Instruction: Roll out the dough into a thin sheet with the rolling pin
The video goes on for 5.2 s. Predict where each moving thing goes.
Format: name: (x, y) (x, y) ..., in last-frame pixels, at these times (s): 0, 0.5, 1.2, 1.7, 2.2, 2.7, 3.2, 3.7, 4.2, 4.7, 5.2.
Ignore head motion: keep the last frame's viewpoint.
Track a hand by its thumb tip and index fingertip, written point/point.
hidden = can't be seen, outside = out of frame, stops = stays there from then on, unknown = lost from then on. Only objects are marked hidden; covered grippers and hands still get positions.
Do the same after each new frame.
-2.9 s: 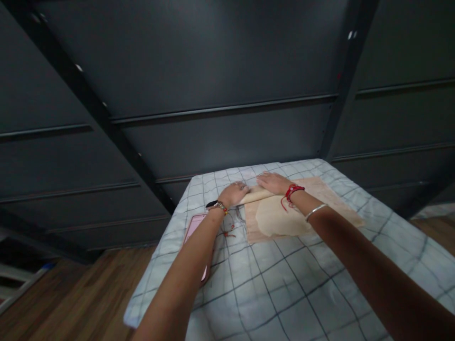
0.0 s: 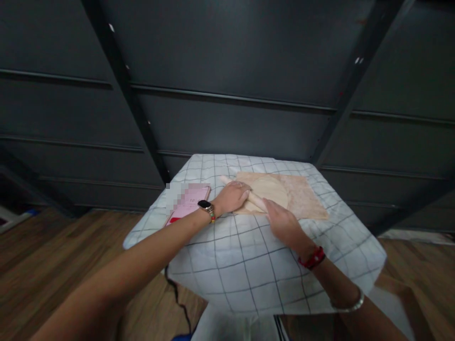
wooden rolling pin: (252, 198) (256, 197) (248, 203) (251, 198) (246, 207) (272, 194) (272, 189) (274, 188) (277, 184) (275, 190) (275, 189)
left hand: (248, 192)/(251, 193) (254, 187)/(250, 191) (247, 198)/(250, 192) (249, 196)/(250, 189) (243, 212)/(249, 198) (261, 183)/(260, 183) (267, 180)/(271, 176) (271, 174)/(274, 169) (274, 168)/(274, 167) unknown
right hand: (269, 215)/(261, 202) (275, 209)/(267, 199) (272, 216)/(264, 205) (275, 210)/(265, 202) (271, 225)/(259, 213) (290, 204)/(283, 195) (282, 196)/(282, 196) (281, 188)/(290, 186) (287, 181)/(286, 182) (283, 190)/(284, 187) (283, 186)/(288, 179)

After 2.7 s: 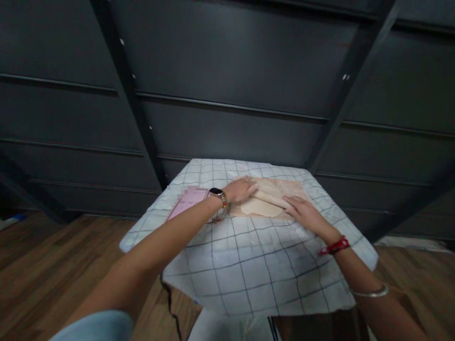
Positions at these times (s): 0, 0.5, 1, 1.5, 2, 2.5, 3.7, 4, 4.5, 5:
wooden rolling pin: (269, 197) (268, 193) (270, 192) (274, 188) (271, 193) (271, 193) (273, 193) (269, 194) (268, 186) (270, 184)
left hand: (258, 187)/(257, 187) (264, 184)/(268, 180) (268, 178)/(270, 174) (271, 173)/(270, 172) unknown
right hand: (285, 206)/(279, 198) (278, 199)/(278, 199) (277, 192)/(286, 190) (283, 185)/(282, 186) (279, 194)/(280, 191) (279, 189)/(284, 184) (280, 188)/(277, 185) (277, 196)/(278, 191) (275, 180)/(276, 180) (278, 170)/(279, 173)

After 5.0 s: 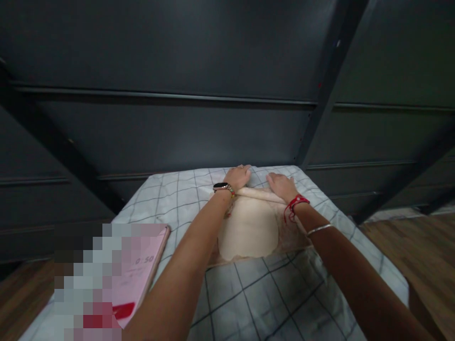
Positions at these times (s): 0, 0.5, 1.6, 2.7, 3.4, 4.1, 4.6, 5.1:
wooden rolling pin: (259, 194) (257, 198) (254, 196) (254, 192) (245, 209) (241, 196) (238, 192) (244, 202)
left hand: (249, 171)/(250, 168) (249, 185)/(250, 181) (247, 183)/(249, 181) (247, 178)/(247, 171) (237, 211)/(236, 203) (229, 187)/(230, 184) (227, 179)/(228, 178) (233, 202)/(232, 195)
right hand: (267, 177)/(268, 178) (265, 194)/(264, 193) (259, 189)/(259, 187) (261, 182)/(262, 183) (253, 213)/(250, 201) (242, 184)/(241, 183) (241, 178)/(240, 178) (249, 200)/(247, 196)

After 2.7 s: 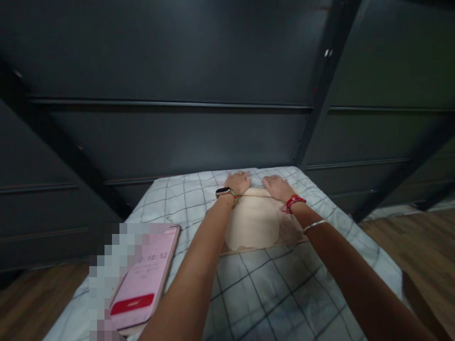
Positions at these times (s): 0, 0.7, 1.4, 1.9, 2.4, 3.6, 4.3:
wooden rolling pin: (257, 192) (250, 208) (245, 196) (242, 193) (248, 202) (244, 198) (244, 201)
left hand: (250, 179)/(250, 173) (242, 209)/(241, 202) (233, 188)/(233, 185) (231, 181)/(231, 180) (238, 202)/(236, 196) (235, 191)/(235, 188) (237, 200)/(237, 194)
right hand: (264, 183)/(264, 184) (257, 211)/(254, 201) (245, 185)/(244, 184) (244, 179)/(243, 179) (253, 200)/(250, 196) unknown

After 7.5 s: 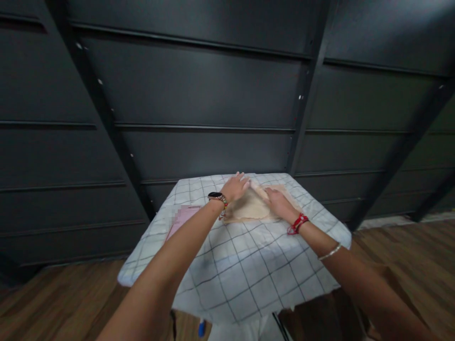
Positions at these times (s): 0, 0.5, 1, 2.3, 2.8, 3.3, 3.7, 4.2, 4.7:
wooden rolling pin: (266, 196) (267, 204) (272, 203) (272, 200) (270, 200) (265, 205) (268, 203) (268, 196) (268, 197)
right hand: (265, 200)/(264, 193) (267, 210)/(268, 200) (270, 206)/(272, 201) (273, 200)/(274, 200) (271, 201)/(266, 198) (270, 211)/(267, 203) (270, 205)/(274, 201) (272, 198)/(272, 197) (271, 202)/(270, 198)

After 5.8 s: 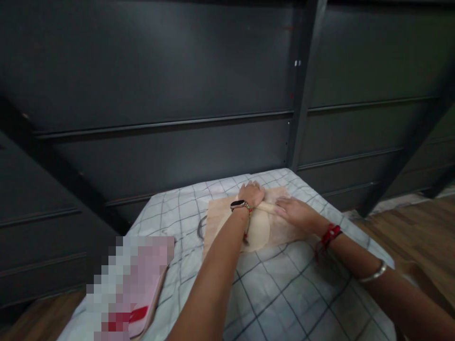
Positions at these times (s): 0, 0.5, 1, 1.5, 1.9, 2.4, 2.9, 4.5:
wooden rolling pin: (267, 207) (267, 207) (267, 208) (247, 223) (236, 220) (236, 207) stops

